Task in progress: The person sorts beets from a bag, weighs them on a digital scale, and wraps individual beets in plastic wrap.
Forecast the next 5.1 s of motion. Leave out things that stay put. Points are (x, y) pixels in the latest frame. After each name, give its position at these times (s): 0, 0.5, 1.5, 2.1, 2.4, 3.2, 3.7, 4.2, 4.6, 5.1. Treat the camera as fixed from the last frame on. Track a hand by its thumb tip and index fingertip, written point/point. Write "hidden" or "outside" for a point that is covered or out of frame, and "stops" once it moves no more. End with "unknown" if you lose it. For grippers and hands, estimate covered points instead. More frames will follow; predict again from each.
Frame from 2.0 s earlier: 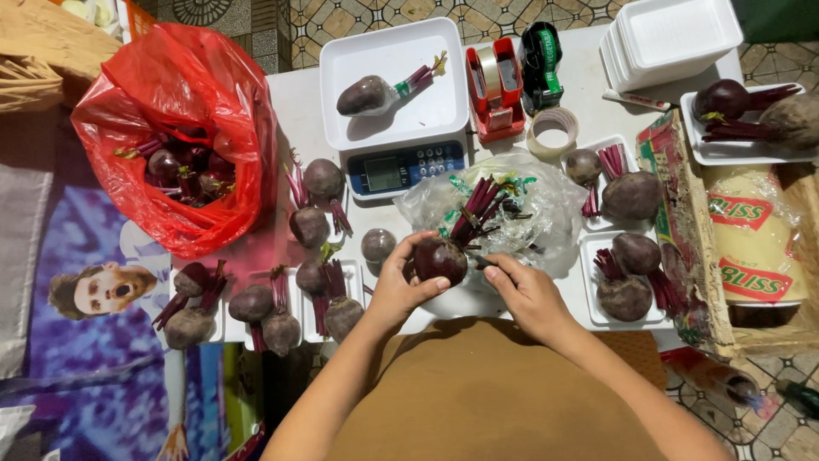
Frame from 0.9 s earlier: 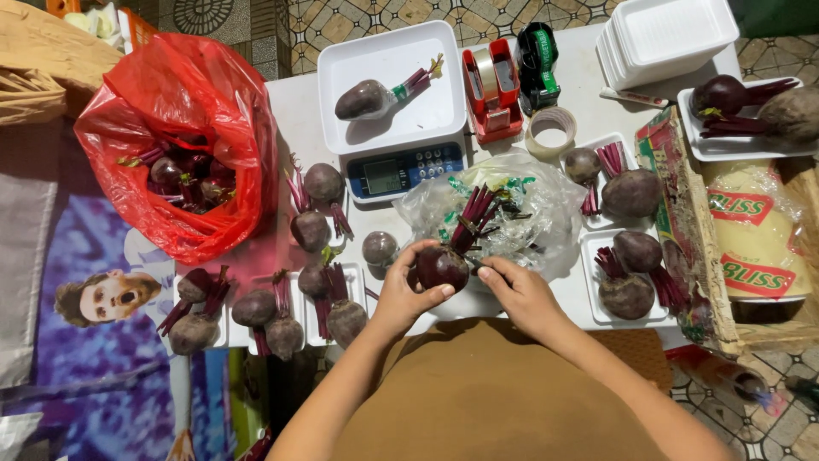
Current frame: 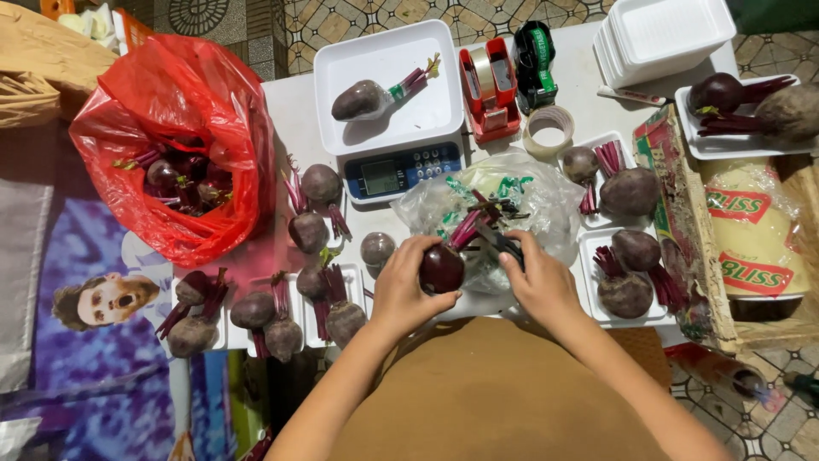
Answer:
round dark beet with stems: (443, 266) (435, 262) (427, 264) (361, 271) (322, 270) (394, 119) (384, 107) stops
black utility knife: (505, 246) (517, 230) (538, 240) (556, 261) (576, 272) (596, 356) (595, 418) (555, 315) (553, 303) (547, 307)
left hand: (452, 297)/(437, 242) (422, 287)/(444, 252) (411, 264)/(423, 247) (326, 272)/(380, 261) (287, 271)/(327, 260) (396, 144)/(389, 97) (385, 114)/(361, 71) (275, 204)/(250, 184) (205, 297)/(176, 286) (266, 259)/(236, 239)
right hand: (505, 256)/(506, 236) (520, 246)/(521, 220) (541, 240)/(540, 223) (549, 248)/(550, 235) (571, 256)/(573, 239) (593, 358)/(598, 343) (598, 400)/(608, 393) (530, 316)/(547, 315) (526, 311)/(542, 312) (525, 314)/(539, 314)

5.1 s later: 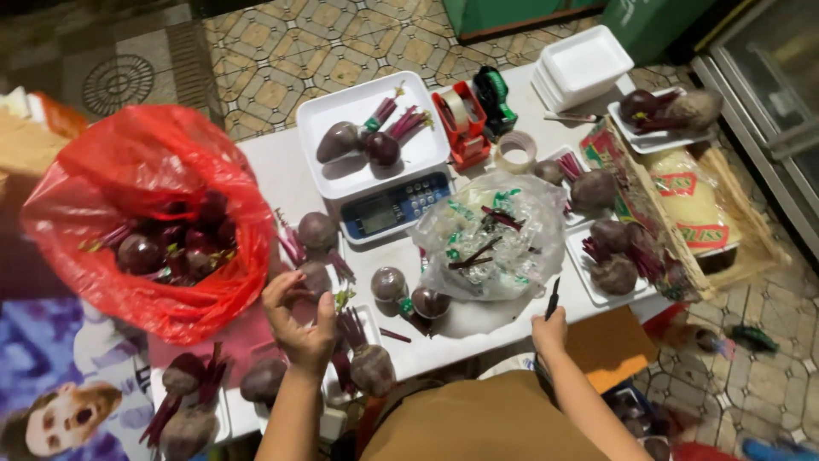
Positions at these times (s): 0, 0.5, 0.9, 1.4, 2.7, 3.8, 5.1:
plastic-wrapped oblong beet: (342, 140) (342, 140) (342, 140) (351, 130) (334, 133) (450, 304) (507, 284)
black utility knife: (553, 303) (548, 301) (549, 305) (537, 301) (551, 299) (562, 293) (562, 277)
left hand: (327, 291)/(292, 277) (380, 211)/(346, 190) (349, 167)/(321, 136) (367, 156)/(342, 109) (351, 126)/(323, 125) (422, 307)/(443, 271) (520, 294)/(494, 255)
right hand: (536, 315)/(547, 312) (535, 312)/(544, 309) (538, 311)/(548, 310) (528, 312)/(549, 305) (540, 311)/(551, 309) (567, 296)/(548, 274) (563, 287)/(542, 262)

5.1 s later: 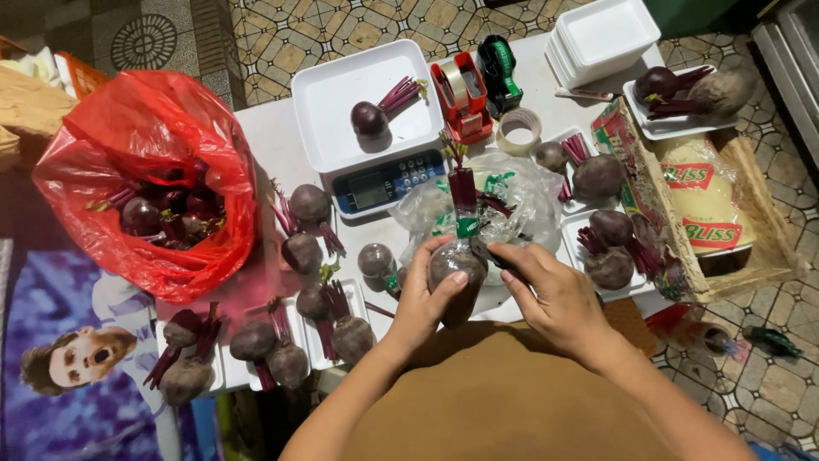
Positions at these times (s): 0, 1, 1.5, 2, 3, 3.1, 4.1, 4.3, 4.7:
plastic-wrapped oblong beet: (457, 265) (466, 260) (466, 253) (456, 240) (439, 246) (442, 247) (446, 254) (446, 258) (453, 265)
black utility knife: (505, 262) (508, 249) (504, 237) (494, 219) (500, 223) (495, 226) (498, 233) (497, 242) (499, 234)
left hand: (465, 275)/(451, 236) (477, 266)/(460, 232) (485, 259)/(458, 229) (470, 242)/(449, 217) (456, 261)/(437, 226) (461, 266)/(439, 227) (465, 278)/(445, 232) (460, 282)/(443, 238) (474, 295)/(450, 247)
right hand: (505, 272)/(488, 246) (509, 261)/(496, 237) (502, 245)/(493, 223) (488, 226)/(478, 207) (476, 231)/(481, 201) (469, 236)/(477, 206) (483, 237)/(469, 219) (500, 235)/(476, 233) (516, 238)/(491, 221)

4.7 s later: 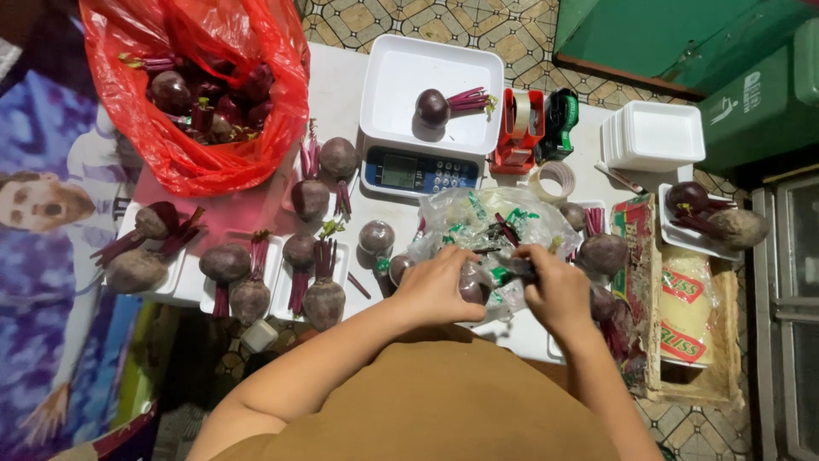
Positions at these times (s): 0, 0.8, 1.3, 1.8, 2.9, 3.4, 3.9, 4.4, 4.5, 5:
plastic-wrapped oblong beet: (473, 280) (472, 288) (487, 278) (474, 269) (470, 265) (470, 257) (464, 259) stops
black utility knife: (520, 270) (515, 296) (527, 264) (632, 224) (502, 258) (519, 256) (517, 258) (537, 245) (527, 254) (519, 260)
left hand: (485, 316)/(475, 263) (485, 320)/(479, 304) (481, 312)/(488, 244) (461, 308)/(480, 245) (480, 302)/(465, 244) (476, 285)/(480, 240) (475, 293)/(466, 235) stops
right hand: (533, 281)/(518, 256) (522, 292)/(517, 281) (530, 268)/(535, 253) (620, 237)/(617, 228) (508, 255)/(508, 244) (511, 259)/(512, 231) (508, 263)/(505, 230) (534, 252)/(534, 217) (519, 262)/(517, 227) (511, 265)/(505, 231)

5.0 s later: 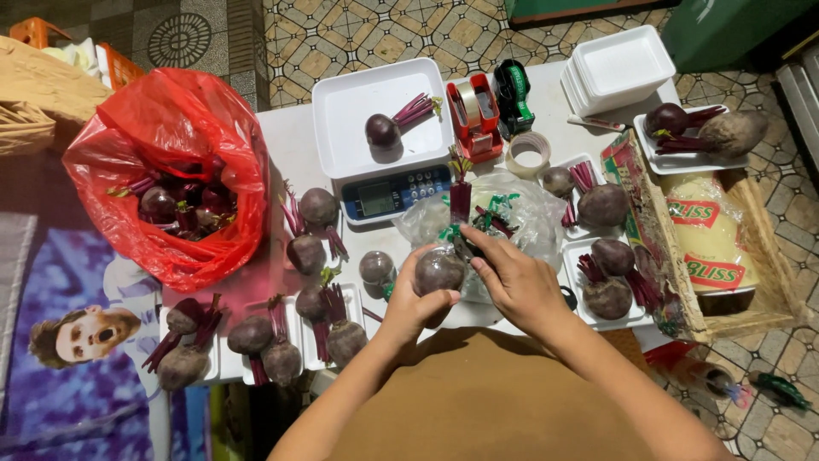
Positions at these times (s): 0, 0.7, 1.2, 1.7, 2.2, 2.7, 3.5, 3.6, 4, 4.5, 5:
plastic-wrapped oblong beet: (440, 271) (443, 271) (444, 270) (445, 270) (453, 269) (450, 269) (449, 268) (451, 268) (448, 265) (449, 272) (446, 301)
black utility knife: (482, 252) (497, 234) (483, 253) (480, 252) (475, 243) (479, 249) (475, 245) (475, 240) (489, 229) (500, 233) (505, 273)
left hand: (457, 297)/(437, 247) (459, 297)/(452, 251) (454, 292)/(451, 268) (455, 290)/(453, 270) (473, 294)/(460, 257) (468, 287)/(443, 242) (469, 286)/(443, 241) (470, 285)/(443, 242) (463, 283)/(442, 241) (455, 290)/(452, 250) (413, 313)/(481, 284)
right hand: (475, 260)/(460, 229) (498, 243)/(486, 215) (476, 262)/(464, 232) (482, 261)/(468, 228) (480, 254)/(464, 224) (483, 259)/(465, 227) (479, 253)/(461, 224) (480, 251)/(464, 222) (493, 237)/(477, 211) (476, 223)/(477, 225) (470, 221)/(472, 221)

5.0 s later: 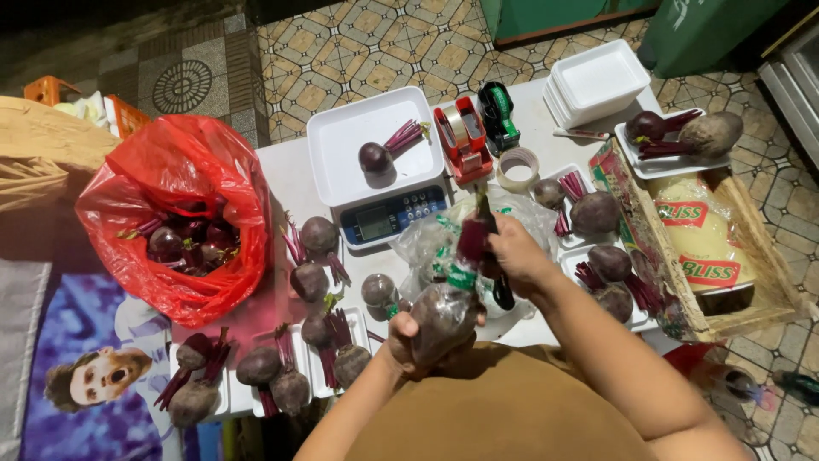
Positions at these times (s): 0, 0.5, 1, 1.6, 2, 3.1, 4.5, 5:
plastic-wrapped oblong beet: (444, 315) (438, 297) (419, 274) (454, 274) (460, 283) (468, 259) (471, 288) (488, 289)
black utility knife: (500, 284) (498, 236) (531, 225) (588, 191) (574, 190) (522, 272) (519, 260) (534, 267)
left hand: (412, 329)/(477, 296) (445, 331)/(454, 284) (403, 285)/(437, 262) (456, 284)/(455, 270) (461, 303)/(463, 263) (498, 260)/(459, 232) (441, 244)/(458, 251) (431, 257)/(456, 249)
right hand: (462, 235)/(464, 236) (509, 251)/(479, 250) (507, 204)/(507, 205) (570, 189)/(572, 185) (552, 199)/(561, 169) (491, 249)/(489, 249) (531, 265)/(510, 256) (510, 241)/(511, 246)

